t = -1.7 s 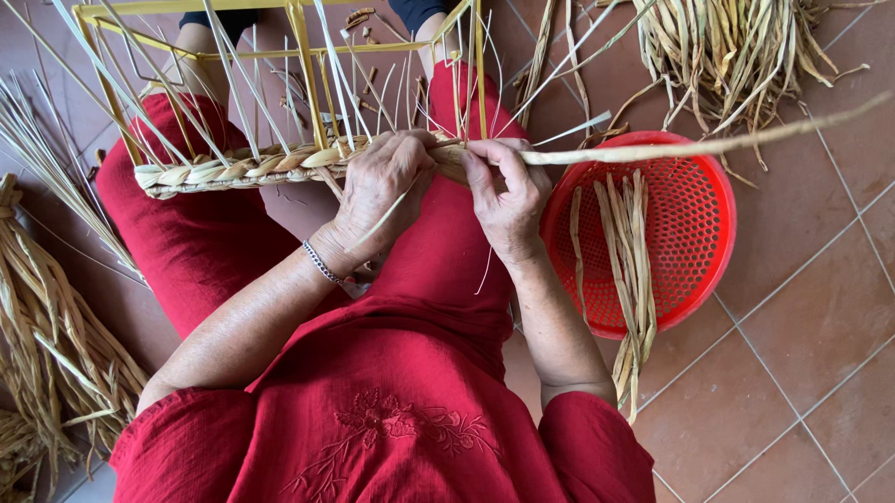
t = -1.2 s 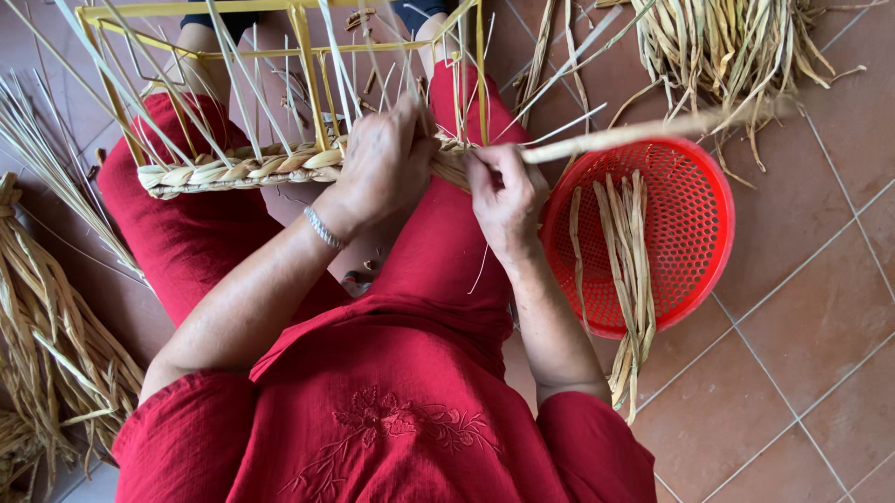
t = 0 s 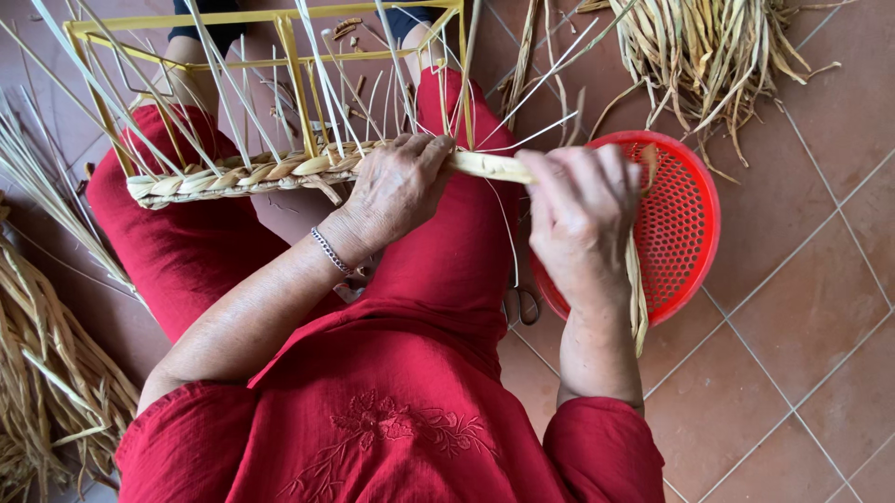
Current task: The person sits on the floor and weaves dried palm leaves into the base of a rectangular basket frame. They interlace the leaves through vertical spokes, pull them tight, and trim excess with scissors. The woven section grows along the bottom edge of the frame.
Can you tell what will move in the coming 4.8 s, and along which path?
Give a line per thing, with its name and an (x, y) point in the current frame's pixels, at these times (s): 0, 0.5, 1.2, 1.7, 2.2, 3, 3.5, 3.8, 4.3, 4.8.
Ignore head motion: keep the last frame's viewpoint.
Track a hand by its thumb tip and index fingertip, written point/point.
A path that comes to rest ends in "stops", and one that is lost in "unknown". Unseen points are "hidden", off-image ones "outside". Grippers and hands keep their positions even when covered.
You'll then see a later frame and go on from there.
long dried palm leaf strand: (538, 170) (666, 146) (532, 122) (582, 111) (565, 150) (541, 163) (701, 190) (513, 51) (470, 30) (440, 27)
left hand: (446, 168)/(448, 139) (434, 149)/(421, 138) (448, 134)/(414, 116) (460, 168)/(458, 159) (452, 160)/(440, 142) (461, 156)/(460, 149) (447, 185)/(478, 158) (460, 139)/(449, 122) (457, 128)/(450, 101) (478, 169)/(474, 136)
right hand: (540, 183)/(531, 160) (470, 205)/(484, 194) (488, 196)/(486, 198) (486, 152)/(477, 137) (474, 149)/(490, 155) (478, 196)/(489, 187) (551, 178)/(547, 173) (488, 208)/(481, 206) (484, 158)/(482, 144) (480, 96)/(476, 85)

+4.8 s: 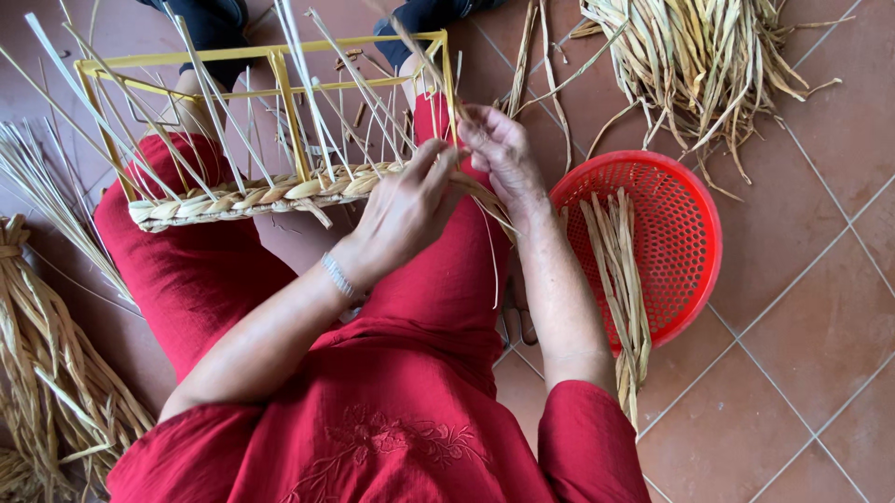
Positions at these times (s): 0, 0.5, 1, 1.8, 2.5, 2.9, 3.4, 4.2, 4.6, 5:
rectangular basket frame with woven base: (285, 133) (291, 130) (313, 121) (326, 157) (303, 141) (303, 107) (287, 90) (287, 93) (288, 111) (288, 111)
dark metal scissors: (519, 313) hidden hidden (509, 322) (523, 316) (574, 335) (367, 210) (354, 194) (406, 242) (531, 326)
long dried palm leaf strand: (420, 59) (483, 94) hidden hidden hidden hidden hidden hidden hidden hidden
left hand: (458, 191)/(453, 160) (313, 270)/(312, 259) (305, 235)/(303, 220) (273, 221)/(286, 233) (312, 212)/(323, 210) (316, 192)/(326, 197) (316, 179)/(326, 186) (318, 182)/(328, 192) (338, 249)/(323, 222) (417, 208)/(428, 183)
right hand: (460, 121)/(457, 110) (530, 156)/(522, 155) (572, 135)/(549, 145) (524, 312)/(518, 312) (500, 291)/(520, 282) (596, 342)/(539, 312) (392, 197)/(367, 224) (377, 182)/(351, 214) (403, 267)/(390, 240) (538, 325)/(508, 321)

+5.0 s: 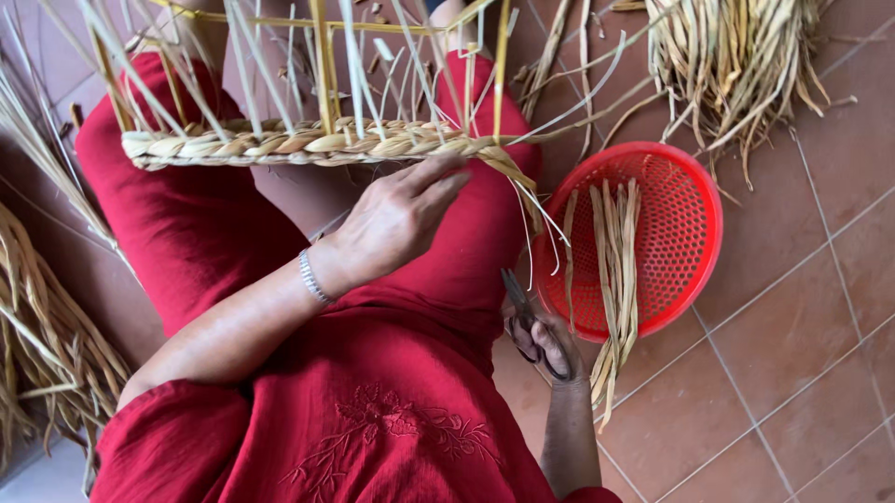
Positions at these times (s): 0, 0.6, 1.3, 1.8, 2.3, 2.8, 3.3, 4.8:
rectangular basket frame with woven base: (315, 84) (263, 75) (315, 85) (323, 78) (337, 71) (341, 68) (350, 71) (355, 76)
dried palm leaf strand: (569, 258) (569, 258) (582, 227) (635, 194) (268, 143) (260, 106) (260, 134) (319, 191)
long dried palm leaf strand: hidden hidden (326, 93) (369, 56) (440, 34) (450, 42) (508, 36) hidden
left hand: (442, 200)/(458, 177) (452, 111)/(442, 115) (211, 137)/(212, 161) (220, 141)/(229, 150) (259, 139)/(279, 126) (267, 135)/(287, 123) (272, 147)/(273, 106) (279, 151)/(293, 98)
right hand: (539, 326)/(507, 316) (485, 283)/(490, 273) (565, 209)/(583, 200) (659, 163)/(645, 167) (325, 141)/(321, 124) (292, 129)/(298, 123) (295, 158)/(291, 144) (273, 163)/(268, 153)

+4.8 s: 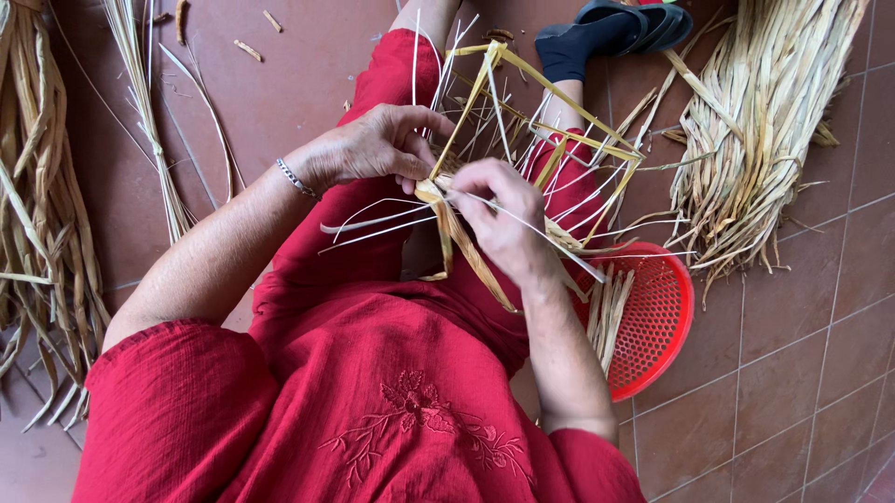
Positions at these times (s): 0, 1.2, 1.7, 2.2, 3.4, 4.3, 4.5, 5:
dried palm leaf strand: (538, 251) (529, 246) (492, 212) hidden (551, 255) (504, 276) (501, 278) (519, 276)
left hand: (426, 172)/(452, 134) (421, 173)/(435, 177) (403, 214)/(440, 180) (406, 198)/(446, 162) (423, 201)/(444, 190) (440, 193)/(440, 182) (438, 194)/(440, 181) (424, 168)/(451, 130)
right hand: (451, 193)/(457, 186) (432, 251)/(426, 247) (561, 250)/(549, 244) (548, 245)/(546, 227) (580, 172)/(570, 143) (525, 305)/(518, 296) (454, 366)/(453, 352) (457, 209)/(442, 181)

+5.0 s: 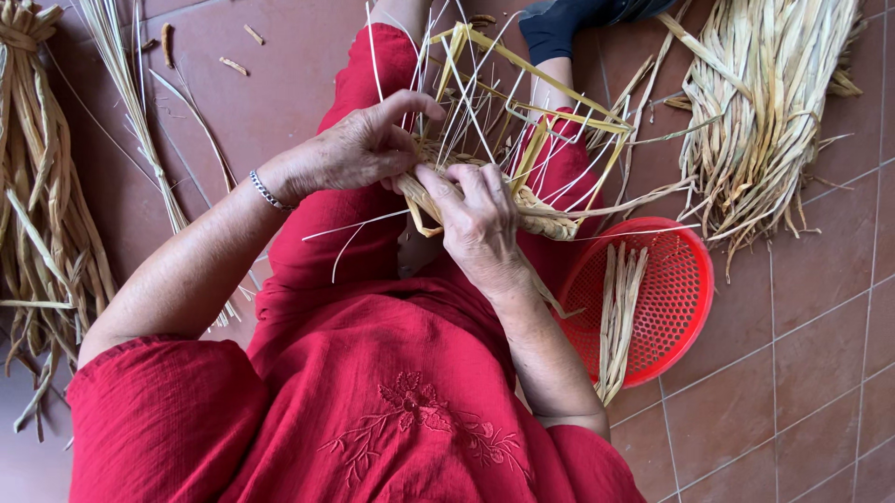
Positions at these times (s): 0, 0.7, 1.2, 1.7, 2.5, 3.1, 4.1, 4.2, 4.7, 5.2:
dried palm leaf strand: (515, 258) (512, 245) (483, 178) (477, 182) (489, 180) (513, 253) (448, 271) (449, 273) (480, 280) (484, 288)
left hand: (410, 159)/(433, 118) (409, 164)/(420, 119) (415, 167)/(442, 159) (418, 194)/(451, 162) (441, 176)/(440, 162) (431, 170)/(431, 159) (432, 170)/(448, 136) (430, 172)/(446, 144) (462, 205)/(459, 193) (451, 203)/(468, 189)
right hand: (445, 197)/(426, 170) (432, 215)/(434, 196) (485, 167)/(488, 157) (489, 181)/(496, 172) (496, 176)/(503, 174) (462, 209)/(477, 204) (424, 235)/(394, 207) (418, 232)/(392, 217) (526, 216)/(527, 213) (499, 146)/(517, 150)

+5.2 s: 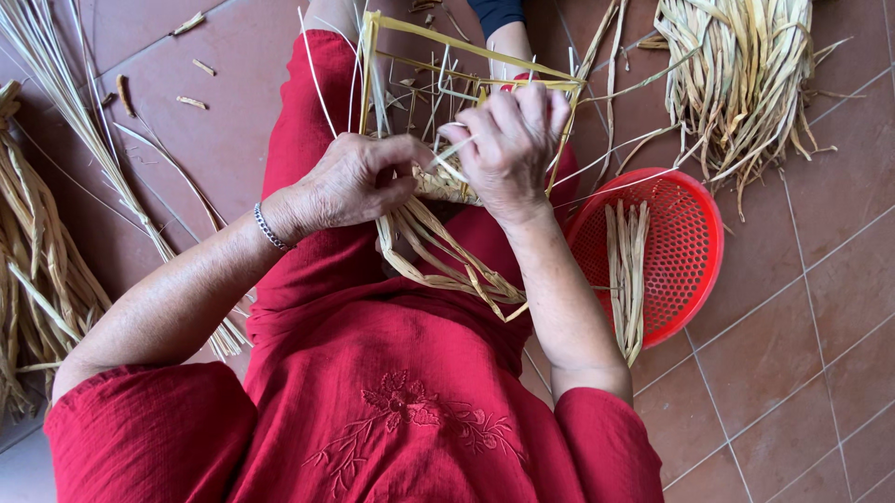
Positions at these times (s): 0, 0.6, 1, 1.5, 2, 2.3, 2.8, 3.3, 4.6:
dried palm leaf strand: (459, 265) (457, 266) (457, 267) (455, 266) (454, 241) (487, 227) (481, 184) (495, 188) (468, 232)
left hand: (408, 185)/(422, 167) (412, 185)/(432, 164) (411, 182)/(430, 165) (416, 190)/(430, 181) (377, 183)/(428, 154) (384, 211)/(428, 177) (414, 189)/(422, 166) (386, 208)/(390, 194) (408, 175)/(415, 120)
right hand: (445, 116)/(463, 116) (469, 183)/(476, 181) (495, 166)/(500, 159) (395, 277)/(421, 248) (433, 254)/(434, 215) (441, 206)/(435, 184) (470, 183)/(470, 171) (430, 177)/(450, 161) (462, 177)/(463, 171)

